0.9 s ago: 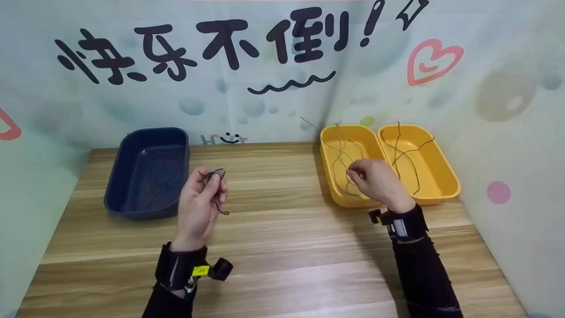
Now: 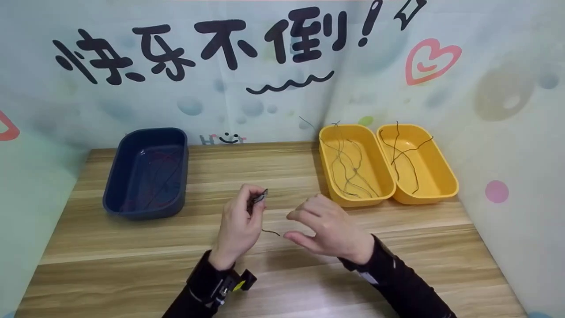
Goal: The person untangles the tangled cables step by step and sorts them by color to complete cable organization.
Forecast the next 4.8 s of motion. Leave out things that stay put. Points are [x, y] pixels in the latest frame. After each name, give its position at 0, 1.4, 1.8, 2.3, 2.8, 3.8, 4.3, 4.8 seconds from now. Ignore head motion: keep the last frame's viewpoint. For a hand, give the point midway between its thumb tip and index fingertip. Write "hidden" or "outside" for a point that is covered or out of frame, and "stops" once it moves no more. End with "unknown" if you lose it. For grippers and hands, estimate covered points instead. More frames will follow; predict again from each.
black cable: [260, 203] [257, 196] [260, 194] [274, 198] [288, 204] [298, 200] [348, 140] [404, 113]
thin green cable: [260, 198] [239, 189] [237, 192] [251, 202] [260, 219] [264, 230] [246, 206] [244, 200]
left hand: [263, 191] [249, 183] [246, 188] [255, 199] [261, 215] [257, 224] [246, 205] [244, 198]
right hand: [285, 221] [283, 224] [303, 205] [316, 192] [324, 184] [347, 169] [384, 150] [424, 146]

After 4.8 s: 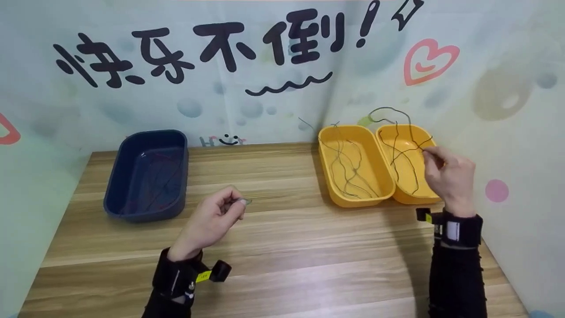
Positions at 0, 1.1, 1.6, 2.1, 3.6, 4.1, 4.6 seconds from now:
black cable: [403, 113] [400, 162] [401, 167] [401, 167] [401, 167] [401, 167] hidden
thin green cable: [244, 201] [241, 197] [237, 189] [252, 192] [292, 220] [305, 209] hidden
left hand: [244, 199] [243, 195] [238, 187] [252, 191] [296, 217] [266, 207] unknown
right hand: [422, 146] [423, 183] [414, 165] [371, 158] [300, 215] [327, 190] unknown

